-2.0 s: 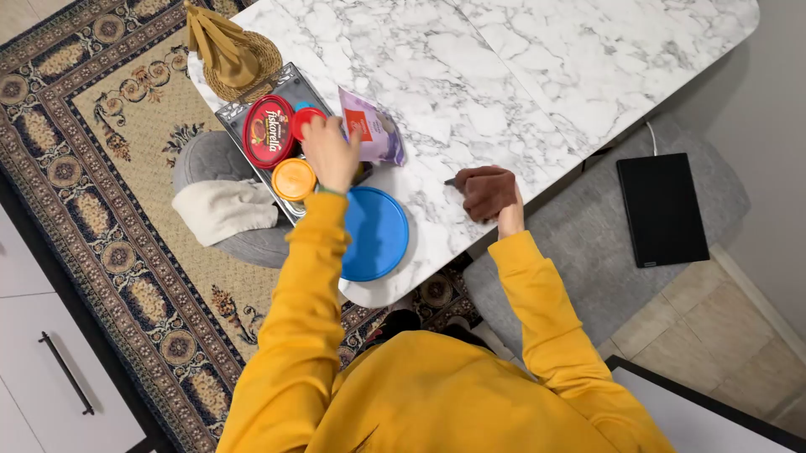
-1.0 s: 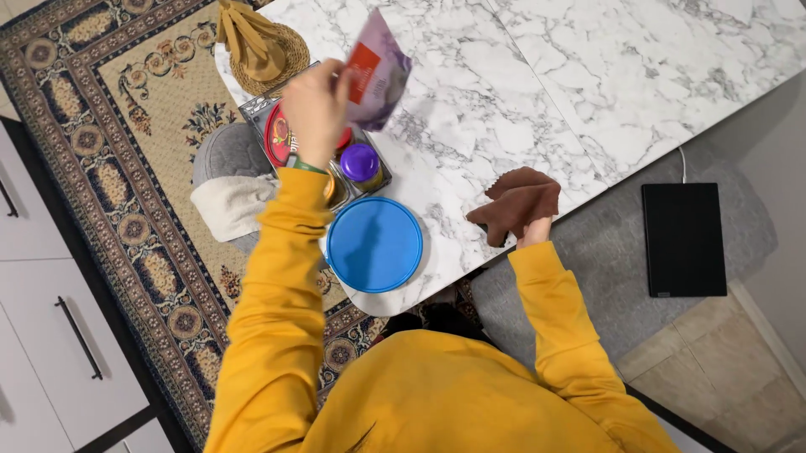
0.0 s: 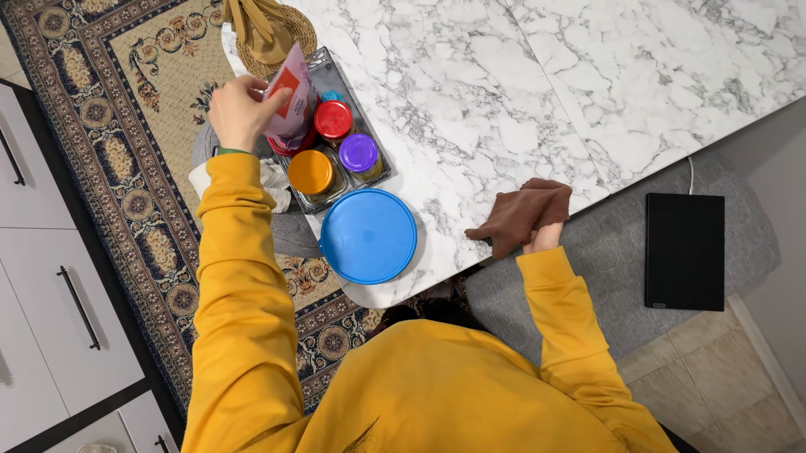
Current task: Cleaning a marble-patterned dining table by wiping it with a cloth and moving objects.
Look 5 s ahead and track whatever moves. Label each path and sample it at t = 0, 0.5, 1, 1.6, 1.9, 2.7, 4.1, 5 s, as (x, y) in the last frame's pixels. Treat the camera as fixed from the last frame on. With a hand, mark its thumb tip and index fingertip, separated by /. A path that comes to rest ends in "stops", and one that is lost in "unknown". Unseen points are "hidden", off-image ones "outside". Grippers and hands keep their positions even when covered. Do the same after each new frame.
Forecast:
pink pouch with red label: (290, 98) (303, 88) (293, 106) stops
brown and dark gray cloth: (523, 214) (522, 214) (507, 232) (475, 226) (461, 214) (442, 182) (475, 168) (394, 98)
left hand: (285, 90)/(263, 89) (318, 102)/(281, 75) (490, 301)/(479, 225) (449, 235)/(442, 206) (457, 251)/(449, 228) (470, 169)/(424, 166) (496, 182)/(493, 150) (401, 96)/(375, 80)
right hand: (562, 190)/(540, 186) (562, 187)/(534, 185) (536, 212)/(522, 198) (449, 252)/(455, 234) (450, 258)/(450, 235) (467, 235)/(466, 216) (471, 231)/(467, 221) (518, 142)/(510, 139)

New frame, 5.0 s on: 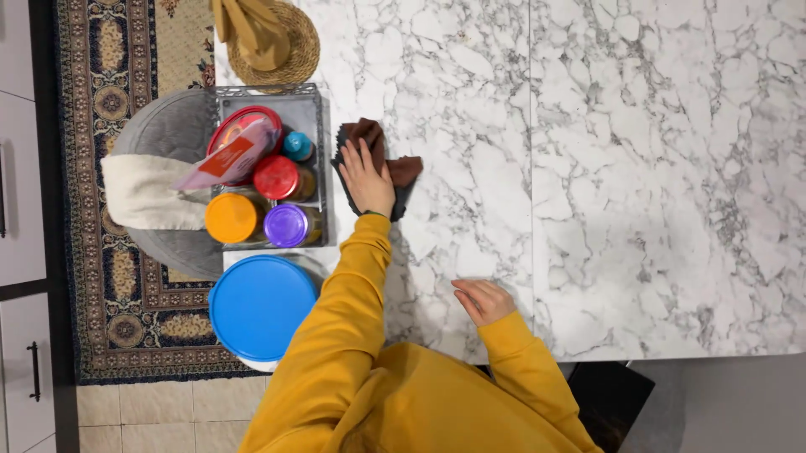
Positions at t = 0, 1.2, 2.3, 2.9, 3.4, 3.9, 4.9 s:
brown and dark gray cloth: (374, 164) (457, 28) (561, 203) (487, 62) (618, 37) (613, 175) (457, 294)
left hand: (384, 163)/(361, 138) (467, 32)/outside (550, 203)/(581, 192) (503, 65)/(483, 37) (616, 34)/(636, 5) (604, 180)/(633, 167) (450, 314)/(459, 324)
right hand: (460, 291)/(453, 284) (485, 246)/(485, 237) (586, 287)/(627, 273) (595, 282)/(646, 273) (587, 293)/(644, 277) (597, 286)/(649, 273) (628, 359)/(646, 358)

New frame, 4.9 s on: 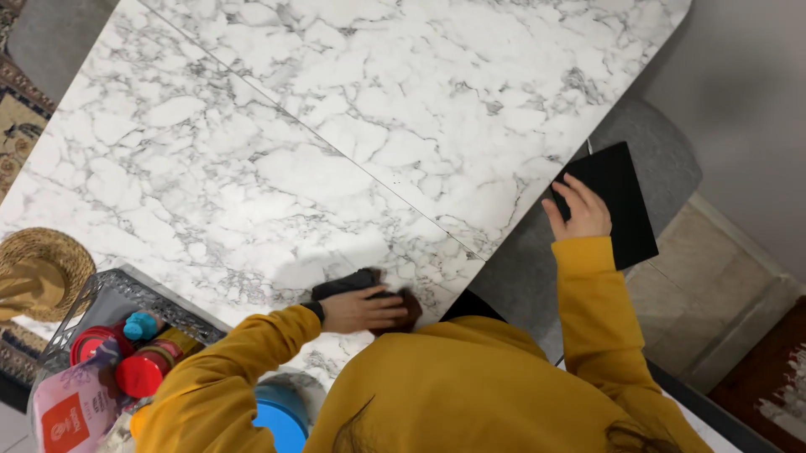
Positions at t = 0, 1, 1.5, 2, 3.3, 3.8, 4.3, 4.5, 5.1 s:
brown and dark gray cloth: (371, 299) (515, 175) (549, 125) outside (476, 95) outside outside outside outside
left hand: (381, 321)/(395, 318) (478, 171)/(495, 157) (453, 183)/(456, 176) (428, 156)/(427, 146) (365, 157)/(367, 150) (347, 140)/(346, 132) (322, 138)/(320, 132) (314, 139)/(310, 132) (289, 165)/(281, 154)
right hand: (542, 203)/(555, 186) (488, 190)/(528, 176) (518, 123)/(569, 111) outside (457, 114)/(484, 83) outside unknown

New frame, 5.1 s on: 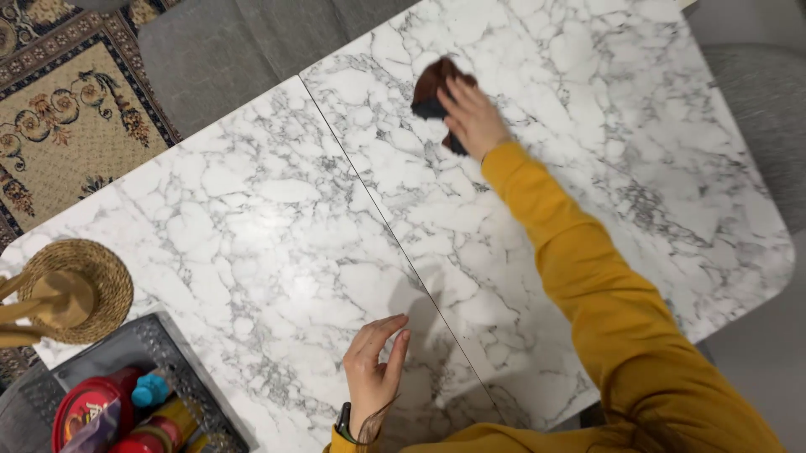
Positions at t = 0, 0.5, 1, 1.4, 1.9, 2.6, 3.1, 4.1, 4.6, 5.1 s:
brown and dark gray cloth: (442, 98) (448, 246) (450, 169) (448, 93) (472, 220) (498, 346) outside (441, 425) (450, 331) (377, 434)
left hand: (408, 335)/(404, 321) (435, 443)/(433, 427) (429, 444)/(427, 429) (408, 406)/(403, 393) (444, 450)/(440, 438) outside outside outside/(430, 446) (436, 374)/(440, 355) outside
right hand: (443, 118)/(439, 91) (452, 265)/(444, 241) (450, 184)/(451, 159) (447, 107)/(446, 82) (473, 235)/(471, 213) (491, 353)/(500, 337) (408, 425)/(413, 396) (436, 432)/(459, 415) (453, 340)/(464, 308) (395, 433)/(376, 425)

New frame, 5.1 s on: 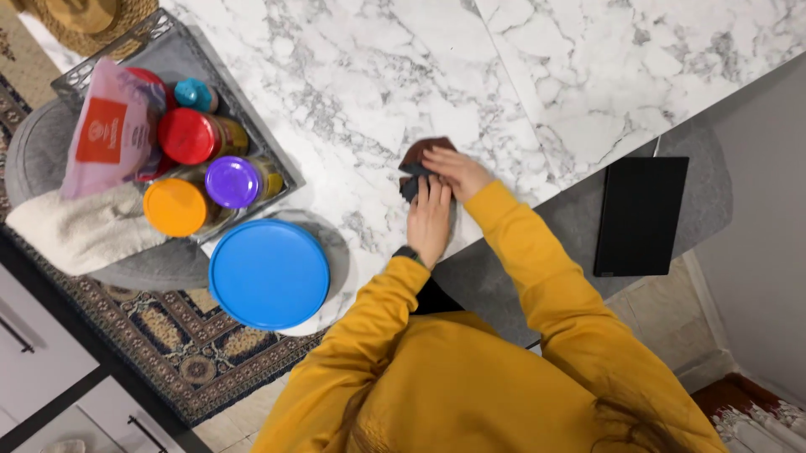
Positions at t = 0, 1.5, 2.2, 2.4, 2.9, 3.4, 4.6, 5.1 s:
brown and dark gray cloth: (424, 166) (276, 297) (303, 241) (377, 220) (459, 165) (294, 142) (375, 134) (292, 269)
round container with blue lid: (268, 273) (407, 207) (534, 230) (555, 229) (577, 214) (534, 183) (557, 217) (483, 225)
left hand: (443, 197)/(444, 180) (272, 303)/(265, 290) (343, 252)/(311, 236) (412, 245)/(389, 222) (468, 200)/(473, 171) (328, 154)/(302, 136) (376, 162)/(386, 142) (303, 286)/(304, 270)
right hand: (441, 172)/(422, 163) (458, 250)/(480, 211) (567, 285)/(581, 248) (581, 286)/(594, 251) (592, 276)/(608, 248) (563, 240)/(584, 214) (582, 271)/(590, 243) (531, 261)/(550, 229)

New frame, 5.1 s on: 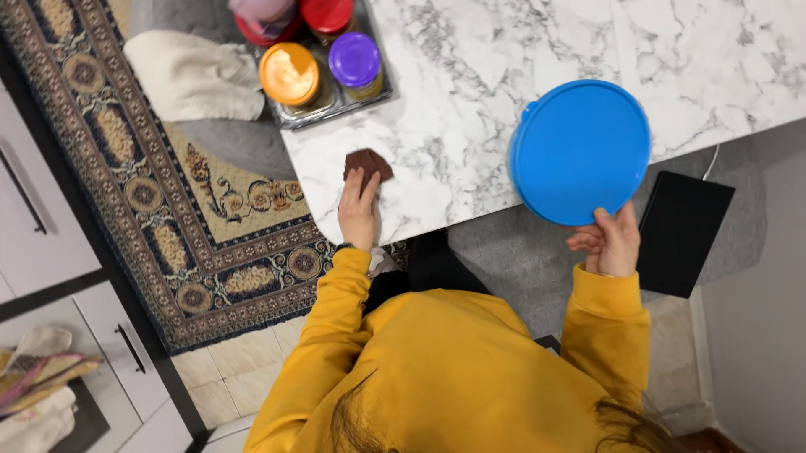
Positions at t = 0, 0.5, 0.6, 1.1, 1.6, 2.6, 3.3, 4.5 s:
brown and dark gray cloth: (366, 171) (356, 306) (336, 315) (277, 315) (217, 258) outside outside outside
round container with blue lid: (581, 152) (420, 159) (397, 165) (369, 159) (350, 174) stops
left hand: (370, 192)/(379, 173) (356, 299)/(363, 288) (337, 313)/(339, 299) (269, 318)/(270, 300) (196, 261)/(198, 247) outside outside outside
right hand: (605, 209)/(625, 188) (460, 192)/(476, 168) (437, 196)/(455, 170) (399, 192)/(421, 167) (424, 197)/(437, 180) (36, 95)/(40, 89) outside outside

